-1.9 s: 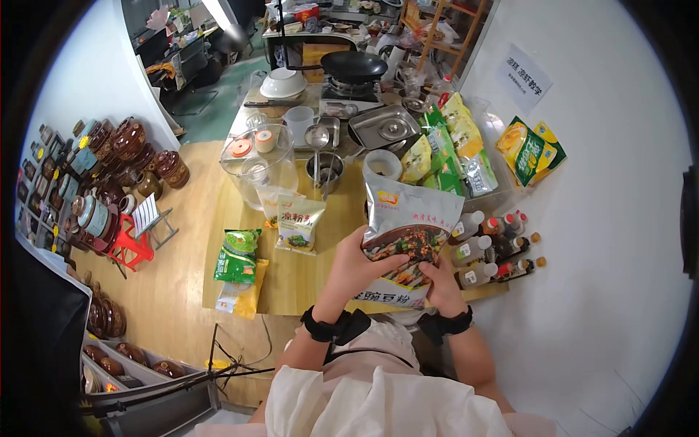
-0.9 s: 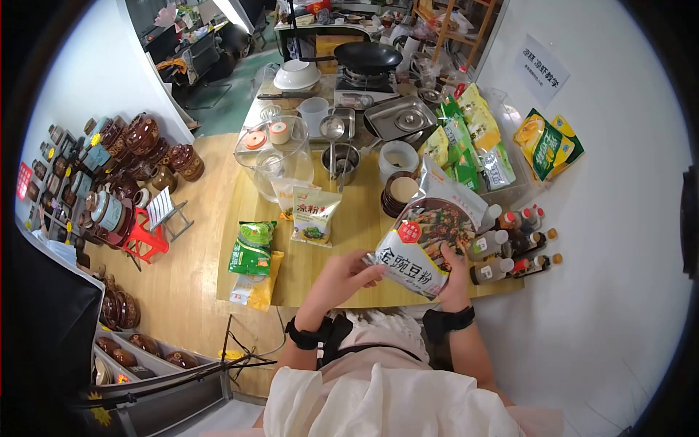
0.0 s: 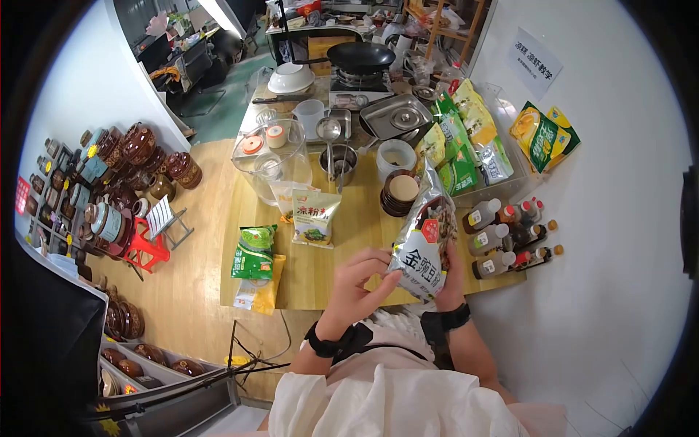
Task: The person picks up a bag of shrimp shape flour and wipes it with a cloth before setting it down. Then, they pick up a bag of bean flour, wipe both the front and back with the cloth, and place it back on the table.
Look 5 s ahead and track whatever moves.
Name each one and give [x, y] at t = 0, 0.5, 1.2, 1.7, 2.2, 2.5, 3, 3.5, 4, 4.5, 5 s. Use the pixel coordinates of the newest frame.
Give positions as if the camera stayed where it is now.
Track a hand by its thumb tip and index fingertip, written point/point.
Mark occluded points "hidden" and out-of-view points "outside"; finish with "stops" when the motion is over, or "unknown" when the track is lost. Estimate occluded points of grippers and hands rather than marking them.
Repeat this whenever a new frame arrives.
silver bag of pea flour: [426, 236] [411, 236] [352, 238] hidden hidden hidden hidden hidden hidden hidden hidden
blue cloth: hidden hidden [423, 271] [423, 271] [423, 271] [423, 271] [423, 271] [410, 252] [410, 245] [408, 246] [410, 254]
left hand: [394, 274]/[391, 274] [353, 236]/[369, 220] [365, 293]/[363, 270] unknown
right hand: [446, 241]/[431, 234] [429, 240]/[421, 231] [386, 255]/[409, 212] [335, 285]/[326, 230] [334, 301]/[327, 244] [337, 304]/[326, 248] [423, 245]/[434, 216] [419, 277]/[413, 248] [410, 276]/[393, 247] [415, 277]/[395, 246] [412, 271]/[408, 250]

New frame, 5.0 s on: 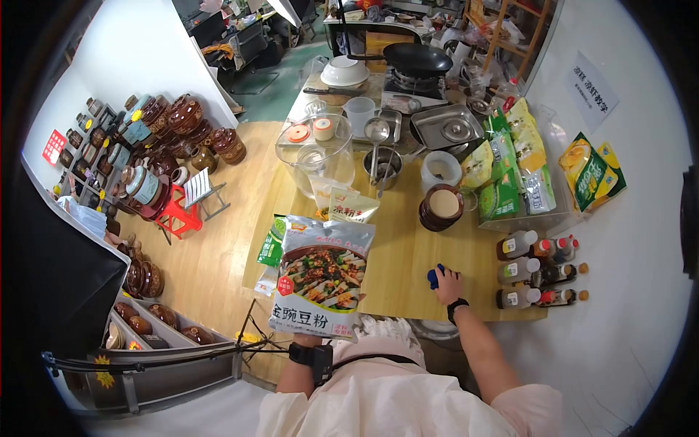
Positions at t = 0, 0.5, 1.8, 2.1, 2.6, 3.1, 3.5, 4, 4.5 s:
blue cloth: [436, 276] [428, 265] [242, 318] [208, 292] [206, 301] [229, 328] [232, 338] [222, 345] [224, 342]
right hand: [436, 288]/[437, 266] [427, 263]/[441, 241] [304, 324]/[273, 310] [316, 264]/[301, 236] [309, 280]/[293, 253] [299, 333]/[269, 329] [327, 332]/[300, 336] [359, 311]/[332, 312] [326, 332]/[292, 327]

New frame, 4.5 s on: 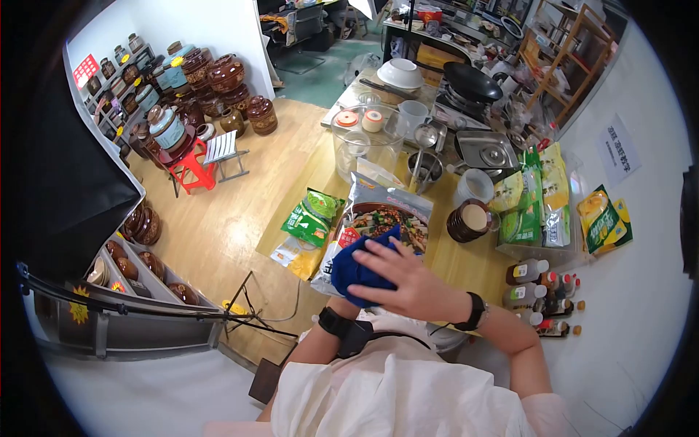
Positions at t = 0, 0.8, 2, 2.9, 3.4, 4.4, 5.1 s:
silver bag of pea flour: [377, 234] [374, 247] [365, 246] [368, 242] [365, 248] [378, 240] [373, 244]
blue cloth: [363, 269] [361, 231] [406, 228] [364, 282] [408, 219] [356, 275] [390, 201]
left hand: [388, 279]/[381, 247] [376, 250]/[366, 216] [359, 267]/[368, 240] [350, 275]/[366, 259] [336, 267]/[360, 254] [354, 269]/[367, 247] [346, 259]/[360, 241]
right hand: [383, 302]/[356, 289] [370, 258]/[346, 231] [411, 247]/[400, 213] [381, 302]/[355, 290] [412, 233]/[404, 205] [367, 300]/[344, 296] [395, 207]/[387, 179]

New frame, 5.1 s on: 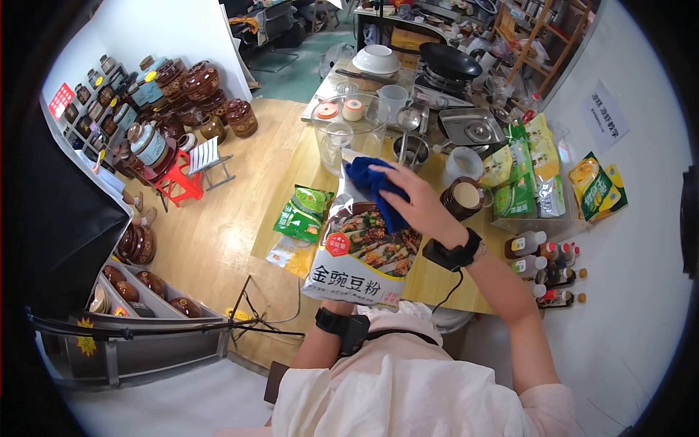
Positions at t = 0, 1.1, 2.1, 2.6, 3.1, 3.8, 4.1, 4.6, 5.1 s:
silver bag of pea flour: [367, 235] hidden hidden [351, 236] [356, 231] [384, 215] [386, 219] [400, 214] [408, 214]
blue cloth: [379, 189] [404, 207] [407, 264] [442, 268] [463, 265] stops
right hand: [385, 195]/[374, 167] [407, 218]/[401, 197] [420, 293]/[410, 282] [438, 274]/[440, 261] [396, 250]/[397, 219] [403, 223]/[391, 201] [410, 230]/[389, 209] [437, 217]/[403, 209] [457, 217]/[427, 201]

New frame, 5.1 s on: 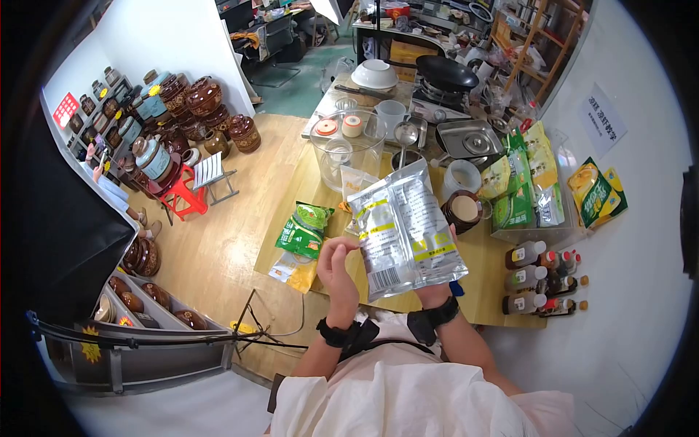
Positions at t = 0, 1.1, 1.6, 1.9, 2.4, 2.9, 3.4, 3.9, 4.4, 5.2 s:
silver bag of pea flour: [402, 231] [374, 244] [366, 253] [362, 256] [348, 259] [360, 258] [374, 253] [422, 258] [464, 264] [473, 267]
blue cloth: [457, 288] [457, 288] [457, 288] [457, 288] [440, 288] [441, 284] [453, 273] [494, 221] [481, 243] [497, 260]
left hand: [339, 247]/[352, 237] [358, 291]/[368, 278] [362, 287]/[357, 267] [363, 282]/[358, 267] [316, 271]/[339, 260] [309, 255]/[338, 243] [318, 251]/[351, 235] [379, 239]/[418, 238] [417, 244]/[453, 238] [436, 259]/[453, 253]
right hand: [450, 232]/[420, 218] [428, 245]/[397, 236] [416, 247]/[387, 246] [405, 249]/[387, 248] [437, 287]/[448, 257] [438, 301]/[444, 271] [452, 278]/[460, 265] [480, 256]/[498, 217] [441, 294]/[438, 260] [453, 307]/[453, 272]

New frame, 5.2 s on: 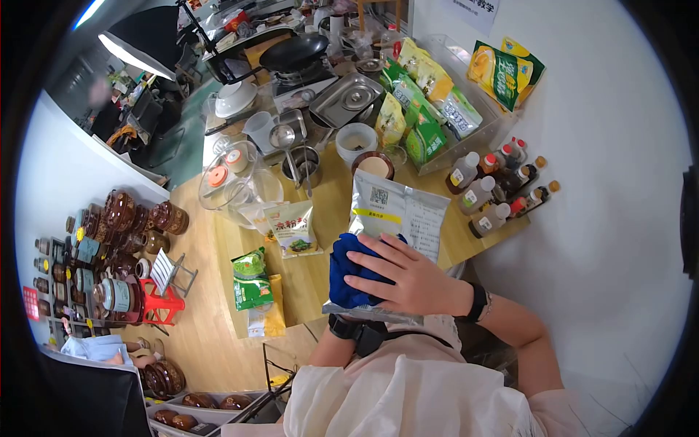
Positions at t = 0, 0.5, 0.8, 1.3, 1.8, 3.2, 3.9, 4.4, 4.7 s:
silver bag of pea flour: [393, 240] [393, 252] [396, 254] [394, 266] [396, 266] [391, 250] [391, 251] [393, 252] [385, 253]
blue cloth: [360, 270] [370, 248] [379, 240] [397, 218] [393, 220] [459, 224] [383, 265] [375, 311] [394, 313]
left hand: [348, 258]/[365, 238] [359, 257]/[371, 234] [358, 261]/[377, 239] [360, 260]/[387, 242] [361, 256]/[394, 240] [342, 243]/[377, 235] [341, 250]/[375, 232] [362, 265]/[392, 251] [369, 278]/[384, 260]
right hand: [381, 305]/[349, 281] [390, 289]/[367, 256] [396, 278]/[378, 246] [408, 244]/[401, 209] [395, 246]/[385, 203] [459, 224]/[458, 212] [385, 300]/[369, 265] [387, 339]/[364, 318] [401, 341]/[385, 317]

